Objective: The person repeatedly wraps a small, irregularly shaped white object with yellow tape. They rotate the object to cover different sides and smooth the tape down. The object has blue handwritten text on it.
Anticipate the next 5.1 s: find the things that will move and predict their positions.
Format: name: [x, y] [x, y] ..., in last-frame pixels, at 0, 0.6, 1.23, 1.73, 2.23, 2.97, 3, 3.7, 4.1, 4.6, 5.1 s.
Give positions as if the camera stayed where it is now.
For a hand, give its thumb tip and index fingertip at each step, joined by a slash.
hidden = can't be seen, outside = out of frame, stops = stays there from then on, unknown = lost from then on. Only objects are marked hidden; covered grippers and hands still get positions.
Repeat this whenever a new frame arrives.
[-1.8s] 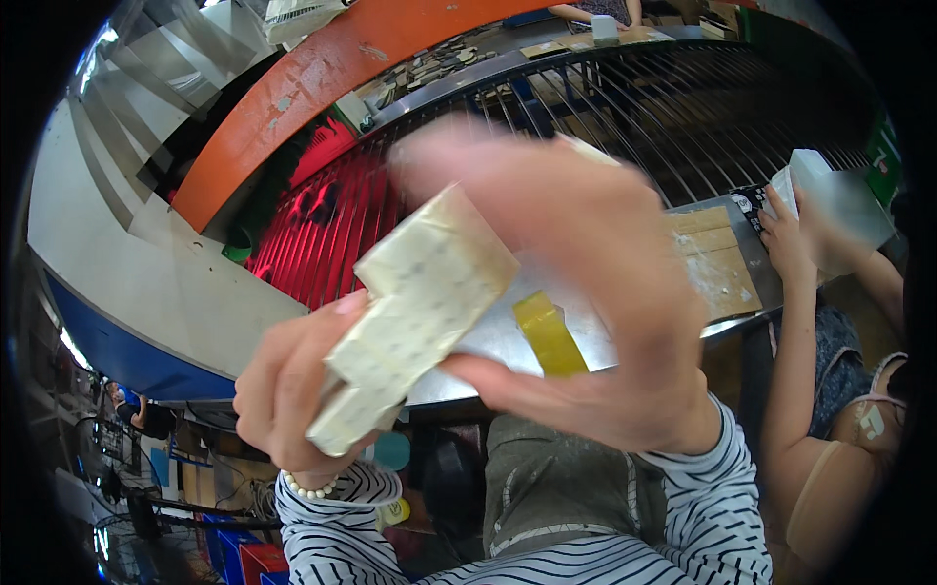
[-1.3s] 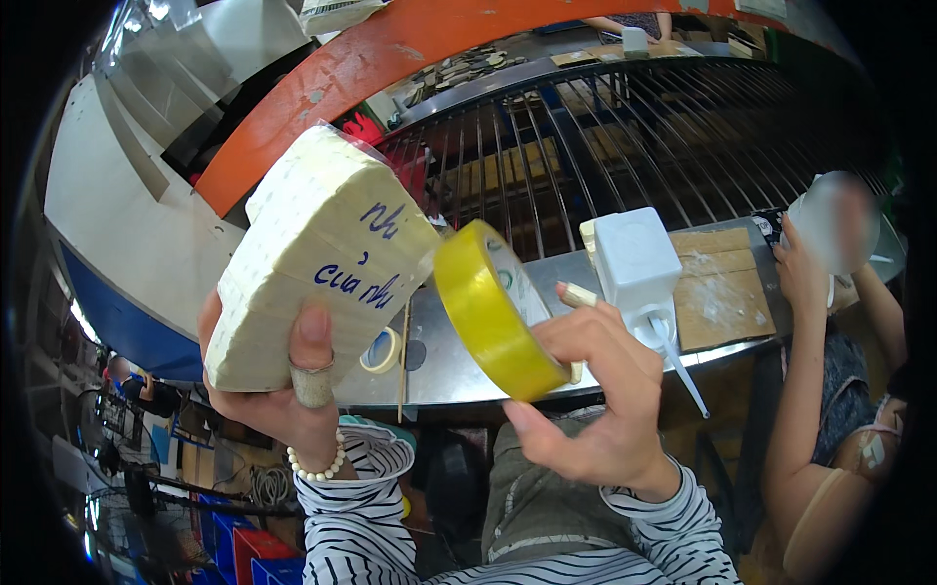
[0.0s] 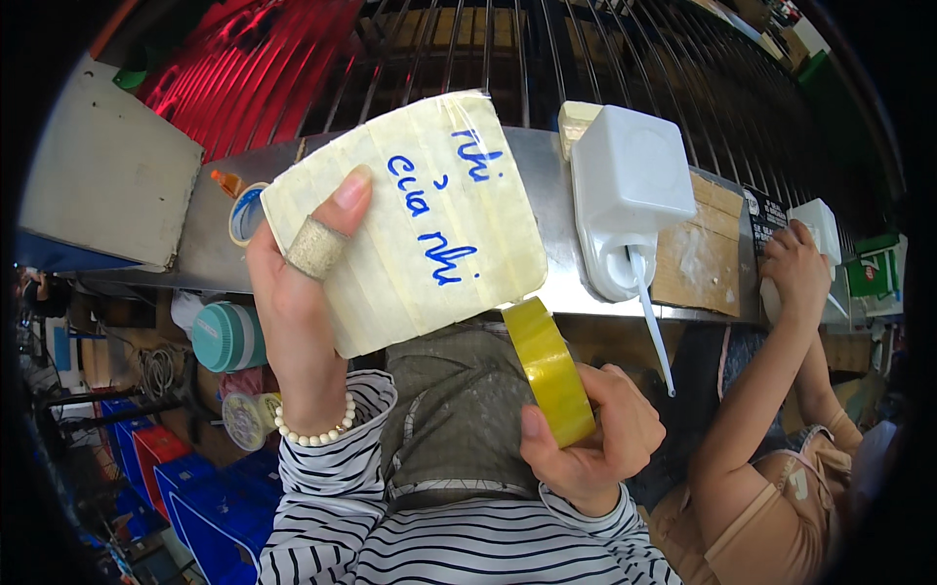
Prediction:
yellow tape roll: [549, 373] [547, 361] [547, 368] [557, 375] [559, 372] [563, 387] [563, 387] [566, 378] [565, 379] [564, 380] [557, 377]
left hand: [353, 177]/[361, 168] [365, 170]/[372, 165] [358, 176]/[365, 170] [361, 182]/[368, 174] [355, 178]/[356, 167] [344, 197]/[331, 177] [346, 196]/[332, 176] [332, 193]/[325, 171] [327, 200]/[322, 173] [333, 199]/[324, 177] [332, 198]/[328, 184]
right hand: [509, 404]/[561, 371] [508, 397]/[566, 359] [511, 406]/[570, 372] [519, 406]/[572, 376] [526, 411]/[583, 376] [532, 420]/[582, 390] [534, 422]/[585, 390] [535, 420]/[595, 377] [532, 420]/[594, 377] [531, 419]/[591, 377] [524, 410]/[577, 374]

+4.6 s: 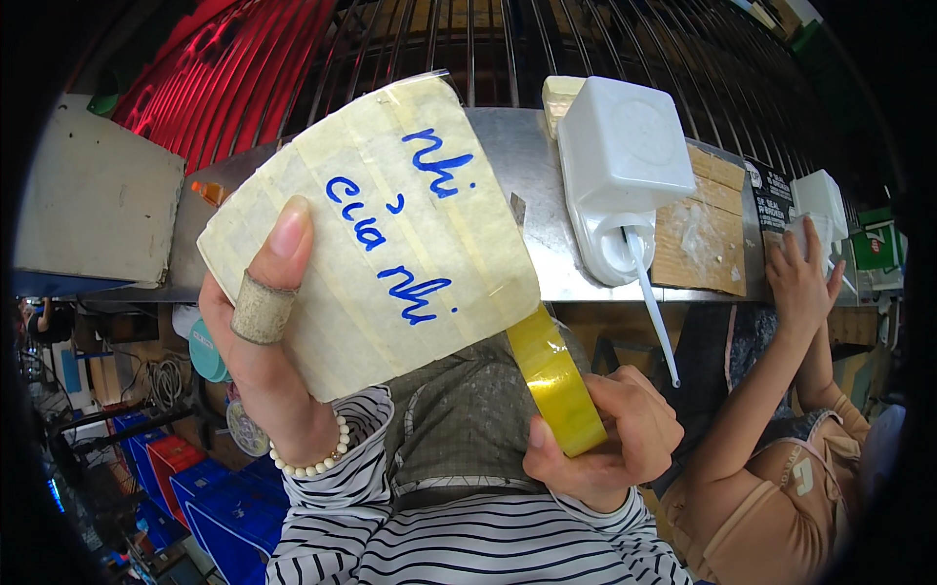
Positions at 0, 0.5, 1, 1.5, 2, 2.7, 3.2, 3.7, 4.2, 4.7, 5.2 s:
cream stepped block with blue handwriting: [373, 238] [370, 244] [364, 260] [362, 273] [384, 327] [331, 303] [371, 340] [478, 460] [363, 520] [372, 266] [378, 243]
yellow tape roll: [556, 380] [549, 378] [504, 338] [549, 397] [552, 457] [505, 391] [507, 420] [466, 420] [410, 416] [340, 123] [319, 124]
left hand: [280, 216]/[284, 186] [278, 216]/[289, 193] [289, 268]/[287, 213] [254, 330]/[248, 231] [256, 353]/[261, 233] [212, 314]/[247, 237] [300, 371]/[294, 283] [456, 496]/[456, 429] [437, 449]/[484, 415] [303, 108]/[322, 93] [277, 112]/[294, 76]
right hand: [522, 424]/[584, 378] [515, 414]/[570, 374] [501, 382]/[550, 286] [542, 378]/[577, 203] [460, 390]/[521, 91] [474, 482]/[503, 136] [503, 454]/[553, 215] [496, 490]/[498, 383] [404, 513]/[397, 477] [435, 310]/[414, 321] [419, 301]/[437, 226]

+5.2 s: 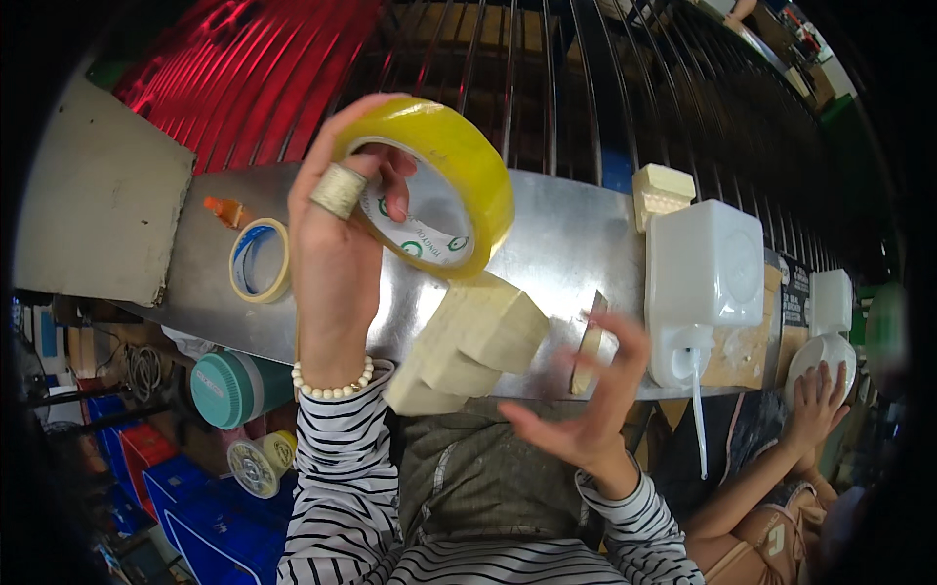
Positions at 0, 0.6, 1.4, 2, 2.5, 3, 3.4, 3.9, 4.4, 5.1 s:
cream stepped block with blue handwriting: [468, 344] [444, 321] [447, 329] [461, 329] [459, 331] [458, 320] [467, 306] [482, 310] [508, 304] [551, 330]
yellow tape roll: [422, 187] [511, 179] [482, 419] [491, 415] [515, 417] [530, 412] [558, 401] [587, 401] [615, 390] [593, 366]
blade with tape-wrapped handle: [589, 342] [589, 342] [589, 342] [584, 345] [658, 347] [649, 352] [659, 327] [650, 333] [648, 338] [687, 377]
left hand: [363, 155]/[389, 103] [444, 150]/[443, 37] [413, 491]/[482, 319] [508, 490]/[513, 374] [541, 437]/[531, 399] [547, 407]/[560, 404] [571, 396]/[580, 395] [593, 410]/[610, 395] [621, 434]/[625, 378] [566, 394]/[636, 297]
right hand: [502, 405]/[554, 349] [455, 378]/[517, 241] [468, 356]/[513, 294] [589, 385]/[609, 339] [650, 384]/[675, 383] [678, 365]/[689, 347] [670, 331]/[648, 307] [619, 331]/[635, 308] [614, 341]/[631, 319] [653, 348]/[664, 334]

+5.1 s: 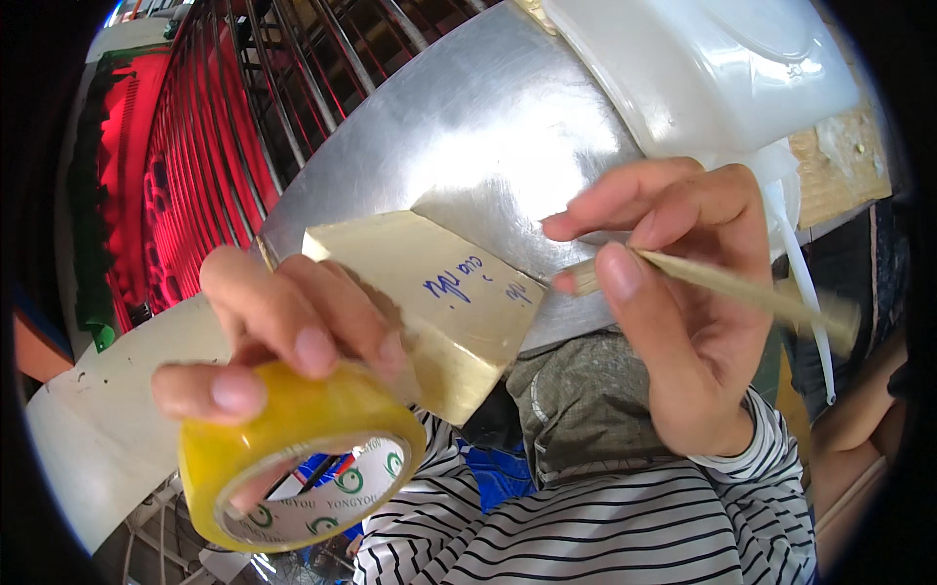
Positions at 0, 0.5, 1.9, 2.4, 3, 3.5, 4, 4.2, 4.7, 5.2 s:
cream stepped block with blue handwriting: [432, 300] [485, 291] [454, 262] [391, 319] stops
yellow tape roll: [305, 456] [324, 412] [295, 409] [355, 515] [525, 481] [590, 488] [552, 523] [537, 511] [596, 472] [629, 473]
blade with tape-wrapped handle: [710, 281] [580, 202] stops
left hand: [255, 504]/[227, 414] [232, 398]/[264, 265] [229, 398]/[231, 329] [311, 513]/[283, 471] [414, 509]/[345, 413] [385, 480]/[444, 393] [478, 488]/[491, 460] [446, 469]/[438, 460] [244, 397]/[236, 387] [286, 321]/[294, 295]
right hand: [597, 257]/[619, 213] [586, 291]/[615, 187] [513, 321]/[444, 289] [491, 379]/[364, 254] [550, 504]/[570, 503] [575, 522]/[593, 524] [559, 532]/[573, 535] [551, 516]/[566, 517] [575, 517]/[604, 500] [608, 529]/[647, 506]

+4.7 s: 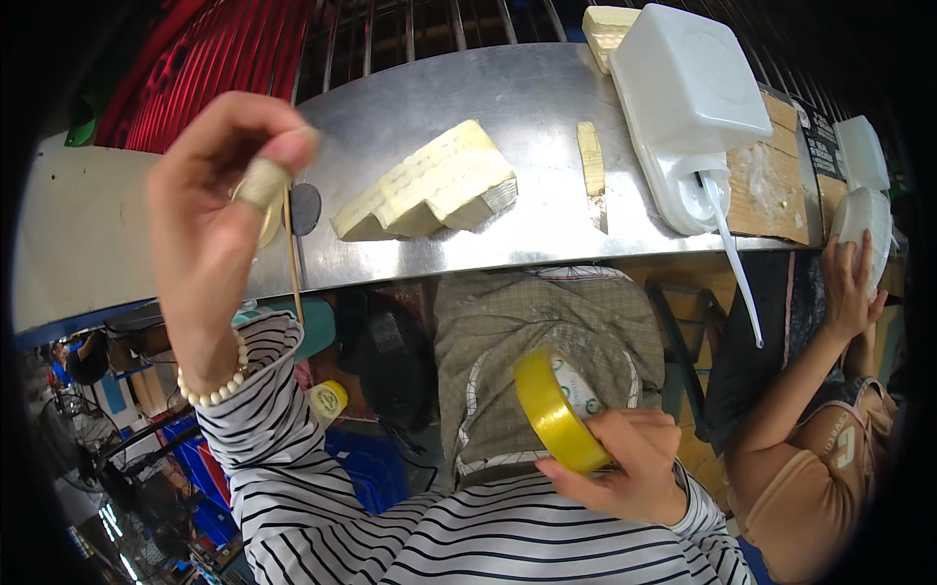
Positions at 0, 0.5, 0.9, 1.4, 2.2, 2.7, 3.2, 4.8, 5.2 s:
cream stepped block with blue handwriting: [430, 186] [430, 186] [430, 186] [430, 186] [430, 186] [430, 186] [444, 189] [347, 191] [255, 203]
yellow tape roll: [564, 409] [594, 418] [595, 417] [595, 415] [597, 410] [594, 395] [588, 405] [637, 444] [635, 453]
left hand: [283, 148]/[286, 132] [391, 106]/[392, 105] [403, 109]/[406, 107] [407, 115]/[407, 110] [422, 138]/[426, 130] [395, 164]/[403, 121] [456, 237]/[445, 146] [336, 219]/[280, 142] [196, 277]/[146, 161]
right hand: [535, 467]/[571, 442] [576, 476]/[609, 460] [581, 479]/[613, 462] [588, 473]/[613, 457] [589, 460]/[615, 448] [586, 429]/[597, 438] [580, 444]/[596, 444] [620, 528]/[642, 468] [630, 533]/[648, 463]

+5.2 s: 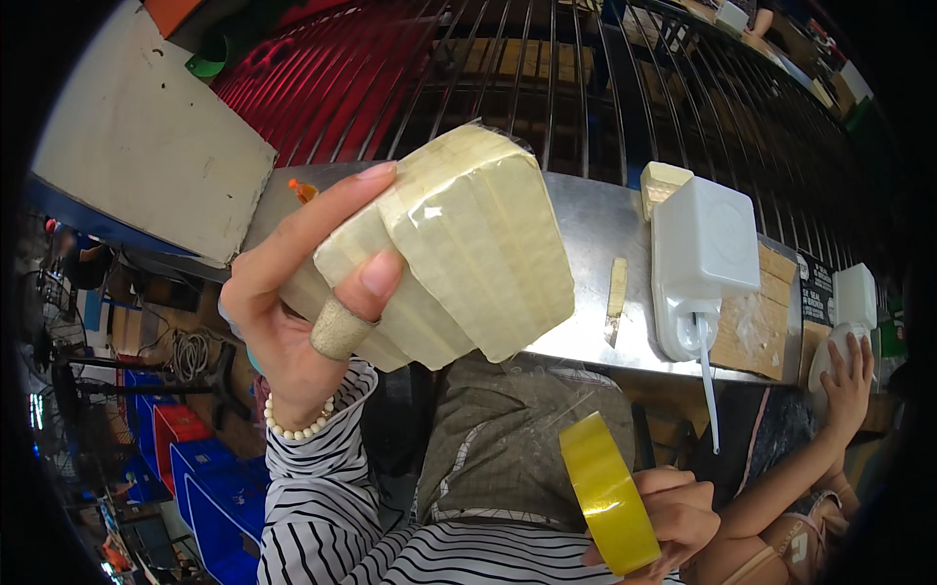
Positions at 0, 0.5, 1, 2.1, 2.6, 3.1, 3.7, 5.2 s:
cream stepped block with blue handwriting: [447, 249] [455, 269] [471, 257] [491, 272] [539, 393] [503, 386] [453, 282] [468, 276]
yellow tape roll: [609, 493] [596, 477] [593, 475] [585, 411] [580, 519] [537, 521] [536, 350] [536, 369]
left hand: [395, 274]/[370, 171] [359, 255]/[358, 156] [335, 257]/[347, 156] [415, 228]/[427, 176] [499, 351]/[515, 273] [471, 320]/[489, 272] [405, 258]/[409, 245] [482, 339]/[493, 285]
right hand: [598, 554]/[617, 504] [587, 553]/[604, 499] [587, 560]/[602, 500] [574, 468]/[565, 446] [736, 491]/[623, 320] [640, 533]/[564, 458] [522, 392]/[547, 351] [533, 405]/[552, 366]

